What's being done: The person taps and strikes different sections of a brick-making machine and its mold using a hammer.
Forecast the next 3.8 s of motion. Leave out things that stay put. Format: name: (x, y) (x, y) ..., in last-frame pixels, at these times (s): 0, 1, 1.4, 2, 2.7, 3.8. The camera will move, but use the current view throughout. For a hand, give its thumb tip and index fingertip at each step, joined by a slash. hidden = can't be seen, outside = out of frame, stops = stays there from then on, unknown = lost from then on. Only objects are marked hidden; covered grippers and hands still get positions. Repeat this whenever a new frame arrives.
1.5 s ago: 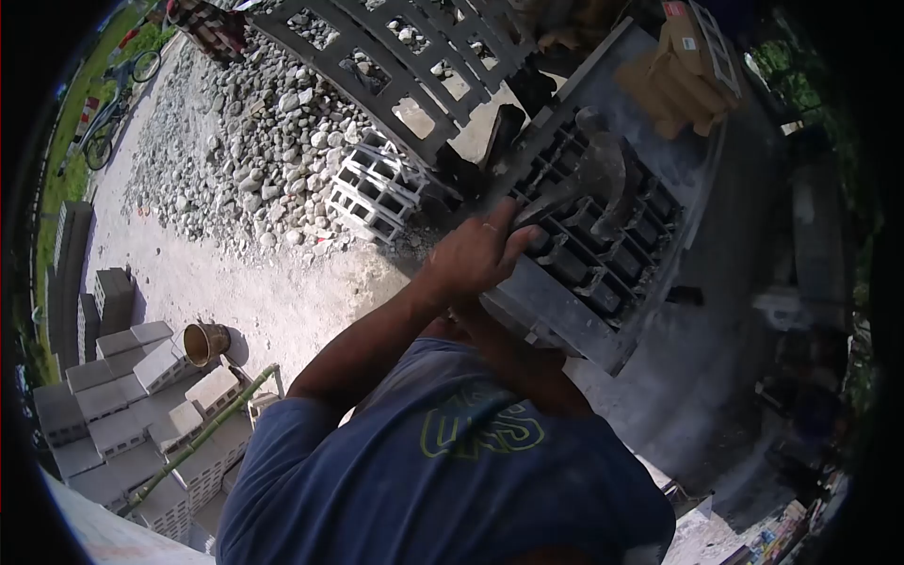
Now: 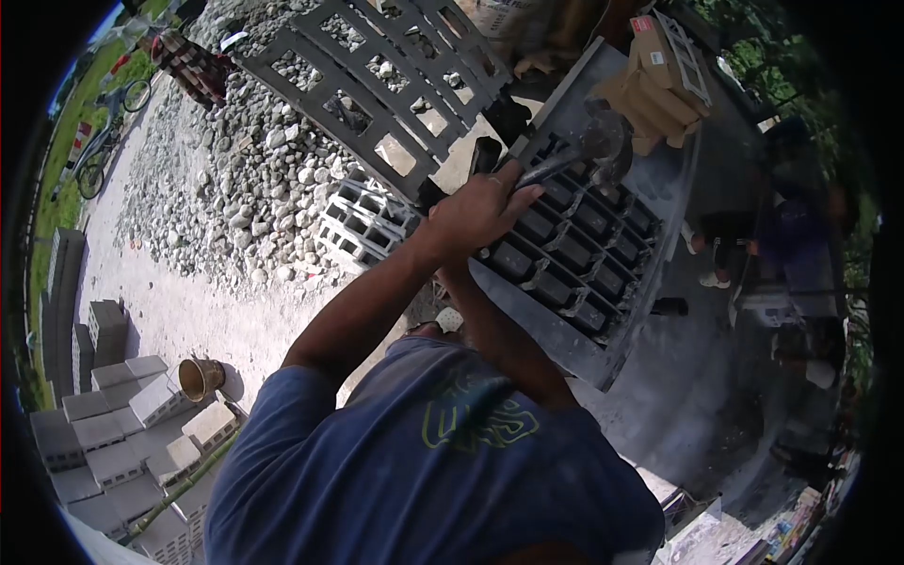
metal claw hammer: (558, 164) (549, 177) (606, 300) (481, 381) (294, 439) (293, 454)
long rusty metal lever bar: (671, 307) (671, 307) (671, 307) (671, 307) (492, 445) (682, 408)
left hand: (530, 186)/(507, 194) (559, 209)/(543, 218) (595, 328)/(580, 323) (470, 402)/(455, 387) (290, 459)/(275, 452) (293, 467)/(281, 465)
right hand: (454, 218)/(431, 205) (533, 242)/(485, 250) (533, 489)/(528, 471) (472, 485)/(473, 489) (450, 495)/(462, 492) (391, 522)/(402, 518)

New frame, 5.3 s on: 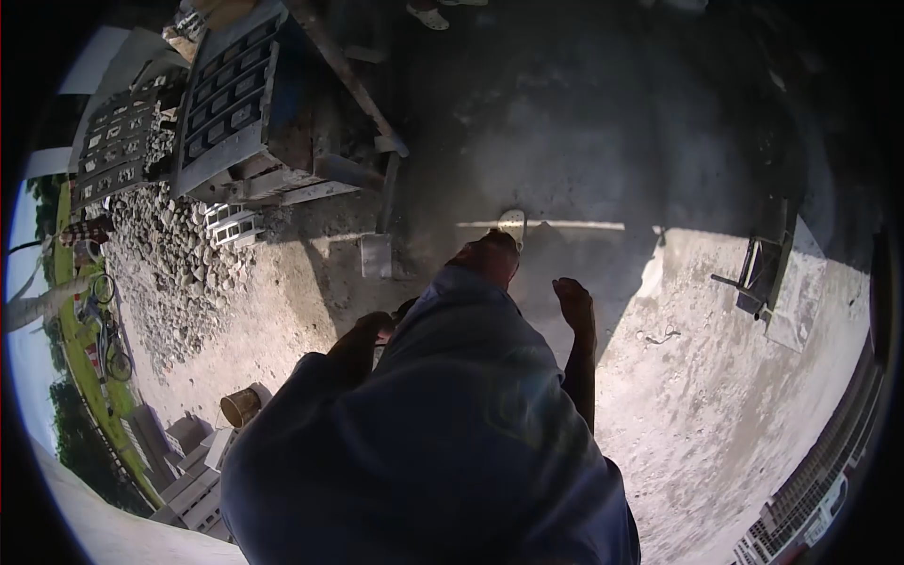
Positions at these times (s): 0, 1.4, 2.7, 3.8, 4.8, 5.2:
metal claw hammer: hidden (422, 15) (372, 6) (364, 89) (368, 108) (366, 108)
left hand: (389, 331)/(382, 332) (429, 16)/(446, 25) (371, 9)/(376, 1) (370, 78)/(372, 74) (370, 99)/(374, 103) (368, 96)/(370, 99)
right hand: (554, 285)/(563, 280) outside/(457, 22) outside (379, 70)/(384, 77) (383, 94)/(388, 99) (380, 93)/(385, 97)

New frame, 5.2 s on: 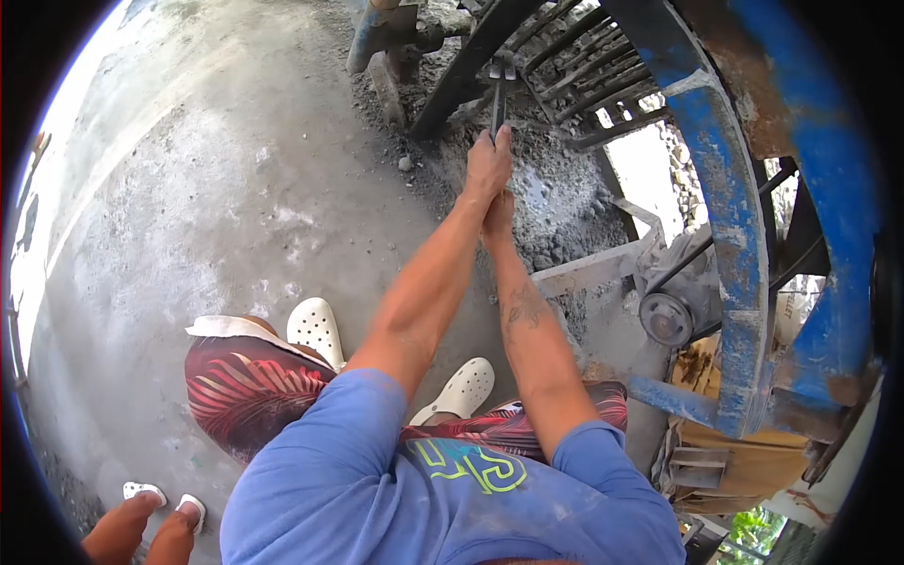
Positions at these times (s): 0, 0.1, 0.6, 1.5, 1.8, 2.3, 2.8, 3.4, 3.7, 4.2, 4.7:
metal claw hammer: (499, 110) (516, 101) (551, 141) (541, 136) (514, 156) (549, 128) (524, 121) (523, 115) (526, 134) (438, 150) (450, 94)
left hand: (513, 130)/(503, 143) (523, 129)/(514, 144) (548, 162)/(545, 175) (538, 160)/(564, 188) (531, 157)/(558, 182) (549, 148)/(563, 179) (538, 135)/(542, 158) (526, 129)/(522, 151) (521, 137)/(534, 153) (396, 124)/(384, 104) (462, 89)/(467, 100)
right hand: (491, 177)/(477, 184) (504, 172)/(481, 179) (531, 196)/(508, 206) (573, 208)/(567, 222) (571, 207)/(568, 221) (564, 204)/(550, 213) (538, 187)/(528, 182) (528, 186)/(504, 201) (537, 191)/(511, 210) (509, 145)/(527, 151) (472, 88)/(464, 108)

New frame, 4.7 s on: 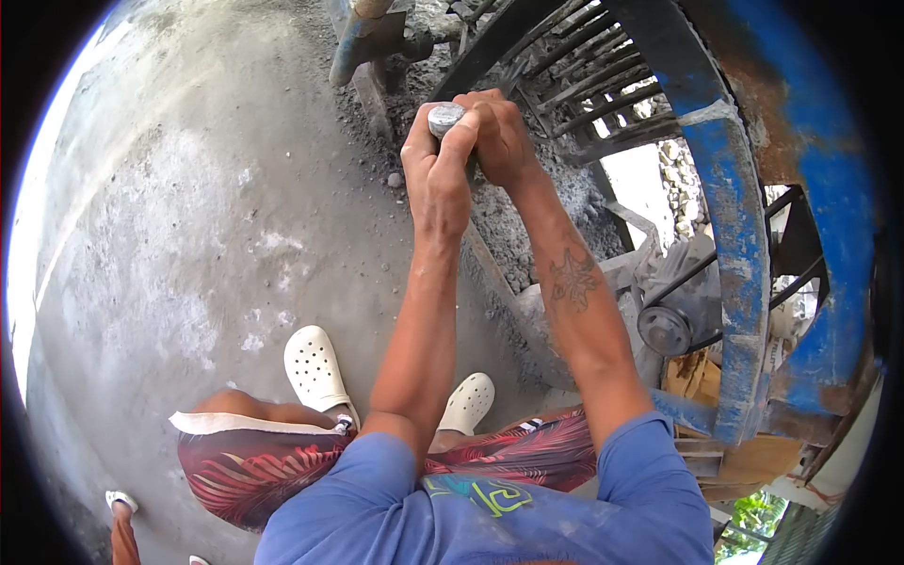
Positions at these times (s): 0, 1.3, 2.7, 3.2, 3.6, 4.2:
metal claw hammer: (452, 124) (447, 151) (358, 41) (360, 42) (327, 77) (447, 180)
left hand: (468, 122)/(472, 131) (460, 135)/(449, 144) (361, 32)/(382, 44) (353, 38)/(376, 43) (275, 113)/(311, 127) (242, 339)/(306, 320)
right hand: (480, 120)/(465, 135) (438, 153)/(418, 153) (367, 28)/(361, 47) (374, 36)/(358, 52) (291, 119)/(300, 115) (315, 431)/(331, 282)

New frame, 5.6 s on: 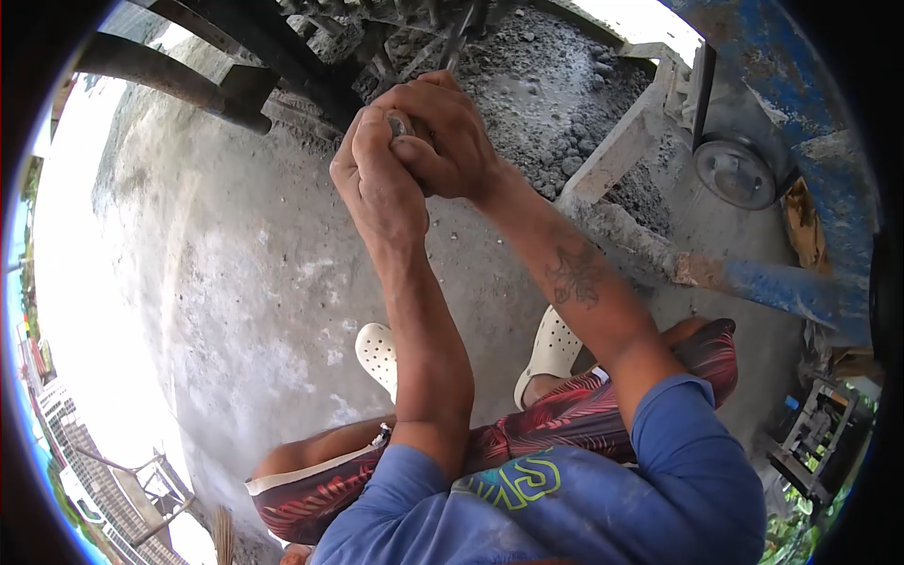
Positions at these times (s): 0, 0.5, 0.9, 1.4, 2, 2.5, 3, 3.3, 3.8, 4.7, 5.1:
metal claw hammer: (431, 92) (416, 81) (393, 64) (341, 92) (361, 79) (271, 196) (260, 181) (257, 178) (249, 163) (265, 199) (223, 231)
left hand: (360, 117)/(405, 130) (412, 104)/(432, 108) (404, 73)/(425, 85) (339, 105)/(381, 109) (383, 76)/(408, 74) (316, 125)/(350, 118) (267, 181)/(300, 164) (268, 183)/(296, 161) (283, 180)/(311, 159) (252, 217)/(272, 217) (222, 249)/(240, 249)
right hand: (372, 173)/(373, 125) (448, 159)/(414, 93) (388, 164)/(419, 62) (336, 198)/(348, 79) (367, 163)/(376, 64) (275, 332)/(245, 231) (287, 289)/(259, 191) (279, 277)/(260, 192) (294, 287)/(261, 187) (263, 258)/(258, 211) (233, 295)/(227, 244)

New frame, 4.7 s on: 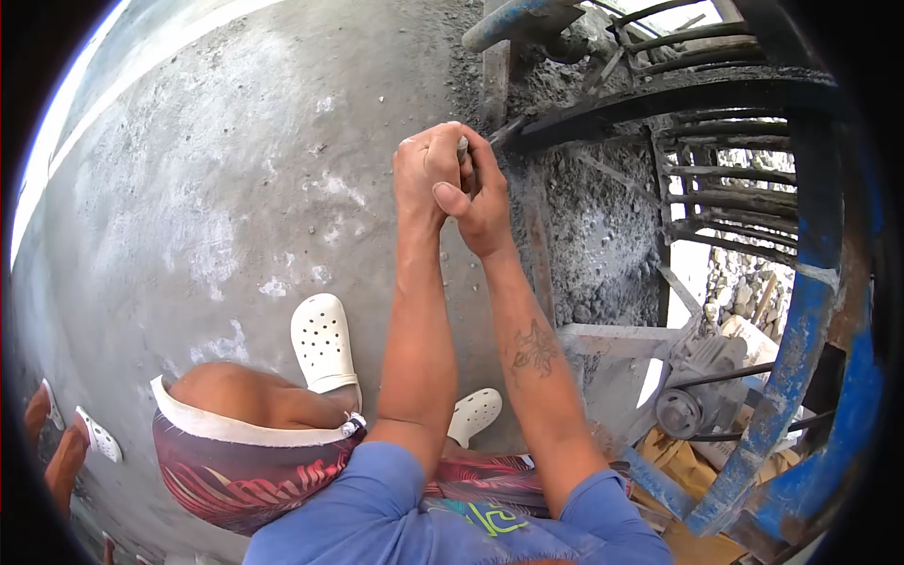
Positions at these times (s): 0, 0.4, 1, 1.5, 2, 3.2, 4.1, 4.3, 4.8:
metal claw hammer: (492, 143) (431, 107) (482, 92) (518, 75) (536, 92) (565, 253) (586, 214) (568, 220) (570, 210)
left hand: (452, 130)/(454, 152) (387, 110)/(405, 139) (454, 88)/(460, 113) (516, 97)/(512, 118) (525, 113)/(512, 135) (571, 319)/(573, 283) (598, 259)/(578, 227) (575, 269)/(572, 242) (577, 257)/(572, 226)
right hand: (424, 187)/(452, 128) (355, 184)/(393, 111) (442, 164)/(482, 105) (488, 149)/(508, 95) (499, 156)/(510, 103) (539, 267)/(532, 264) (578, 217)/(567, 202) (554, 218)/(546, 201) (570, 213)/(542, 189)

